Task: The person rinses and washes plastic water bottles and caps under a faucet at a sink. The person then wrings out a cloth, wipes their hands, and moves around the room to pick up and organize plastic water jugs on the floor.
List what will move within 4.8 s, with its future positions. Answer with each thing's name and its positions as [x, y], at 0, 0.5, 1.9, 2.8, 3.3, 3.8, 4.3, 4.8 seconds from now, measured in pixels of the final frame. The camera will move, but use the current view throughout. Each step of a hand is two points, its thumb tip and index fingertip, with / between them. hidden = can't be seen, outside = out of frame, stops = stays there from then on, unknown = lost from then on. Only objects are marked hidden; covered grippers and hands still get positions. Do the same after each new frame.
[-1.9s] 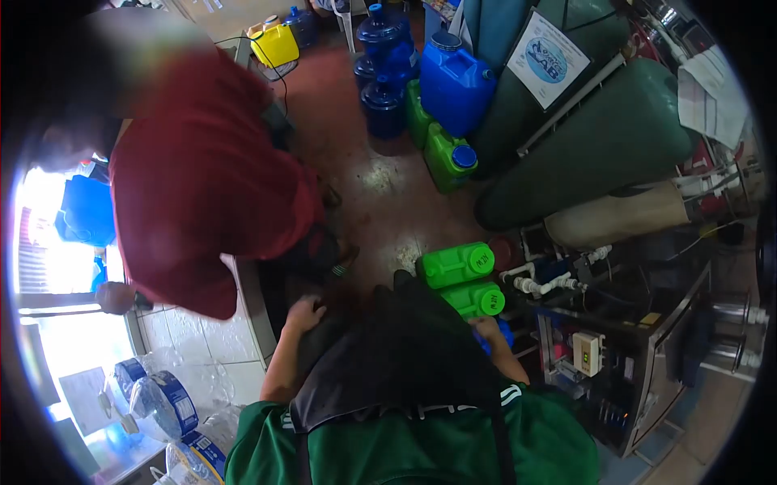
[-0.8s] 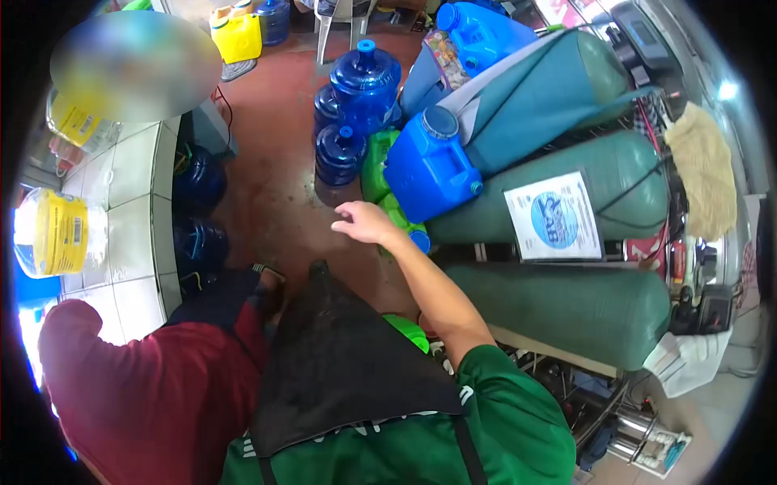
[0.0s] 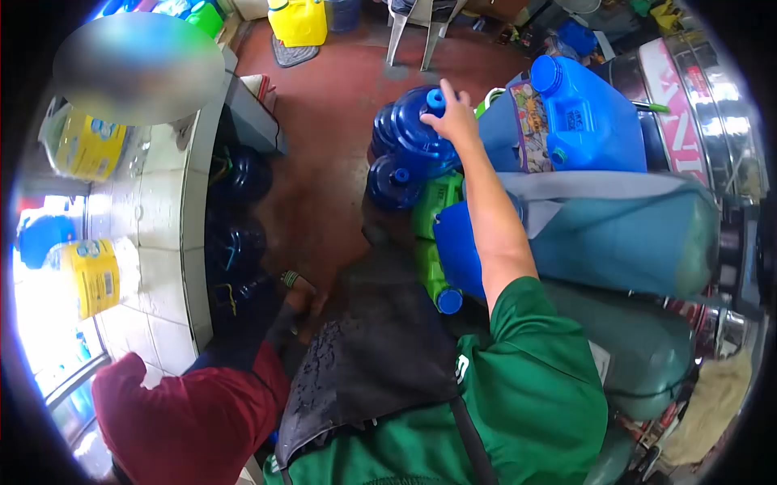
round blue water jug: [422, 125] [373, 123] [330, 324] [372, 440] [413, 467] [381, 463] [353, 451] [340, 438]
round blue water jug: [395, 183] hidden [370, 192] [328, 368] [340, 443] [327, 439] [317, 440] [313, 443]
left hand: [301, 345]/[299, 342] [356, 167]/[340, 135] [332, 327]/[312, 326] [373, 472]/[375, 479] outside outside [351, 479]/[353, 483] [339, 456]/[338, 460]
right hand: [428, 117]/[444, 87] [373, 135]/[372, 104] [374, 194]/[368, 187] [326, 383]/[315, 385] [337, 457]/[332, 461] [322, 453]/[321, 455] [313, 450]/[313, 453] [341, 472]/[341, 469]

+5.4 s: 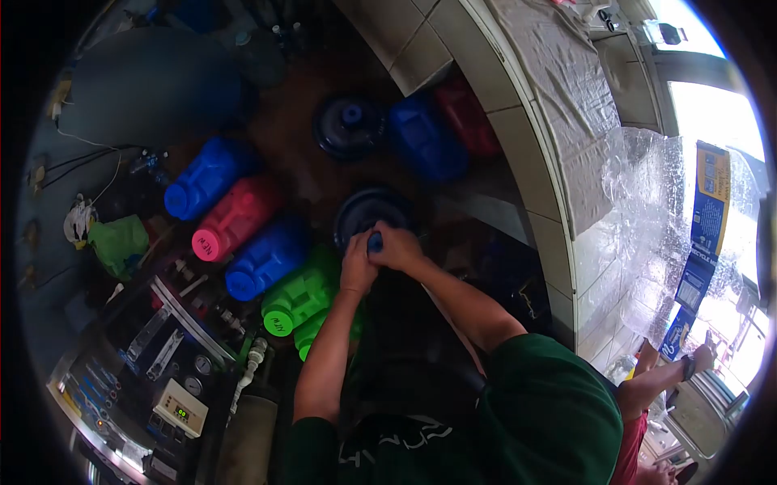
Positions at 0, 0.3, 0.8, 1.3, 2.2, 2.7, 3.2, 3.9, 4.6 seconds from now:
round blue water jug: [371, 221] [382, 199] [387, 193] stops
round blue water jug: [448, 403] [448, 403] [448, 403] [448, 403] [448, 403] [451, 407] [452, 398] [468, 378] [430, 302]
left hand: [381, 257]/[373, 232] [389, 275]/[381, 251] [337, 355]/[328, 338] [344, 367]/[341, 350] [464, 395]/[466, 385] [470, 406]/[474, 397] [468, 414]/[470, 405] [466, 411]/[481, 399] [438, 326]/[441, 310]
right hand: [370, 254]/[374, 228] [384, 221]/[384, 198] [414, 298]/[419, 276] [450, 380]/[450, 373] [451, 416]/[446, 415] [459, 426]/[465, 433] [462, 415]/[466, 415] [469, 410]/[480, 401] [451, 406]/[456, 401]

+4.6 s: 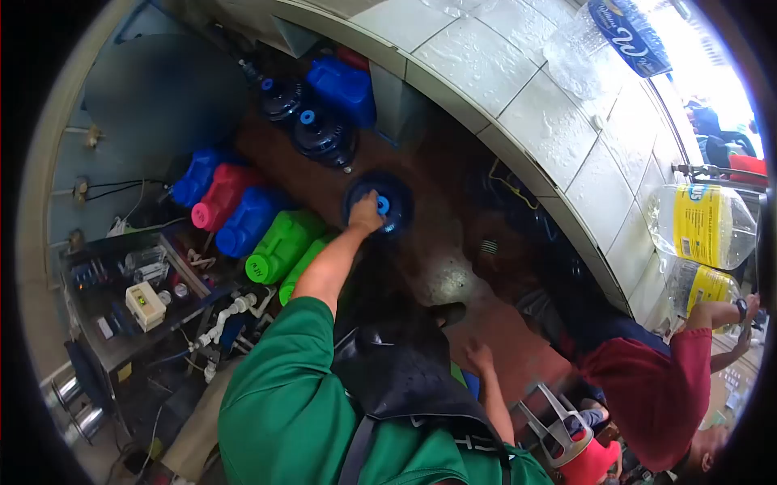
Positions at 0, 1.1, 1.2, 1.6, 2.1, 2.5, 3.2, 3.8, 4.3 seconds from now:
round blue water jug: [378, 204] [385, 186] [385, 186] hidden hidden hidden hidden hidden hidden
left hand: [383, 217]/[378, 196] [391, 241]/[382, 234] [407, 252]/[398, 244] [476, 300]/[469, 286] [504, 320]/[498, 307] [536, 337]/[532, 326] [552, 362]/[549, 353] [577, 357]/[574, 352] [614, 355]/[611, 349]
right hand: [461, 345]/[470, 340] [450, 377]/[453, 377] [459, 378]/[460, 378] [493, 387]/[491, 387] [539, 406]/[535, 403] [534, 410]/[530, 409] [539, 418]/[535, 420] [587, 400]/[584, 399] [607, 384]/[604, 383]

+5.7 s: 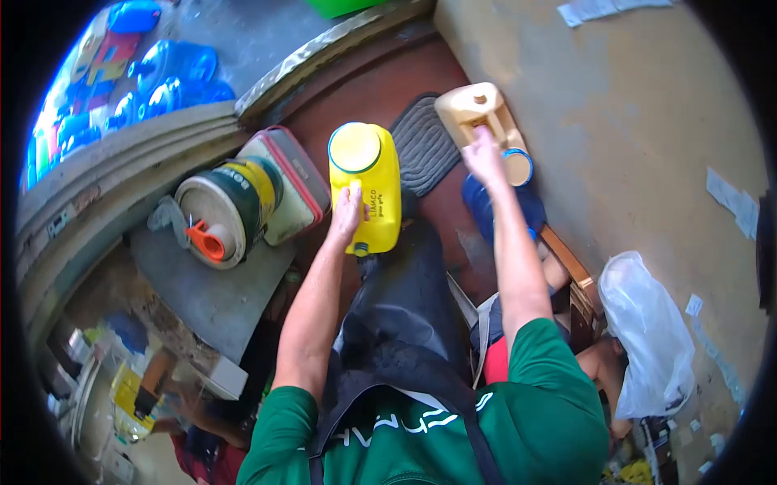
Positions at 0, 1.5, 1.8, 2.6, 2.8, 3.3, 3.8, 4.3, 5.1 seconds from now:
yellow jerrycan: [365, 188] [412, 149] [448, 151] stops
tan jerrycan: [484, 131] [460, 257] [462, 267] [419, 275] [390, 282] [346, 300] [338, 307] [329, 312] [326, 309]
round blue water jug: [500, 209] [500, 209] [500, 209] [506, 209] [501, 207] [501, 234] [508, 247] [519, 244] [503, 229]
left hand: [356, 184]/[361, 191] [413, 171]/[408, 150] [450, 178]/[447, 148] [382, 303]/[386, 295] [345, 313]/[346, 304] [306, 328]/[305, 318] [303, 338]/[300, 326] [299, 342]/[296, 329] [305, 345]/[299, 333]
right hand: [462, 150]/[467, 138] [456, 281]/[465, 275] [457, 289]/[466, 279] [525, 247]/[533, 230] [517, 240]/[522, 222] [528, 270]/[544, 273] [536, 306]/[553, 308] [553, 306]/[567, 310] [542, 279]/[557, 282]

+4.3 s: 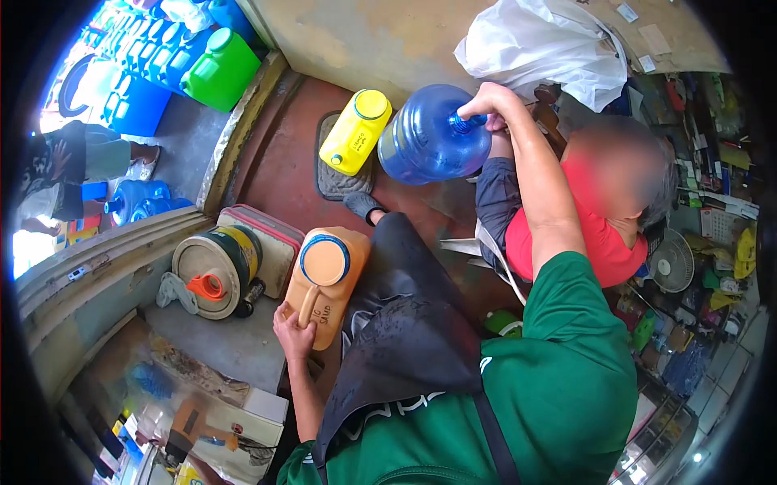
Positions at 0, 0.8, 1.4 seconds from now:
tan jerrycan: [324, 284] [322, 287] [340, 312]
round blue water jug: [433, 135] [414, 136] [407, 161]
left hand: [309, 323]/[302, 313] [319, 327]/[309, 321] [356, 344]/[346, 342]
right hand: [461, 117]/[485, 118] [451, 123]/[468, 119] [431, 158]/[442, 149]

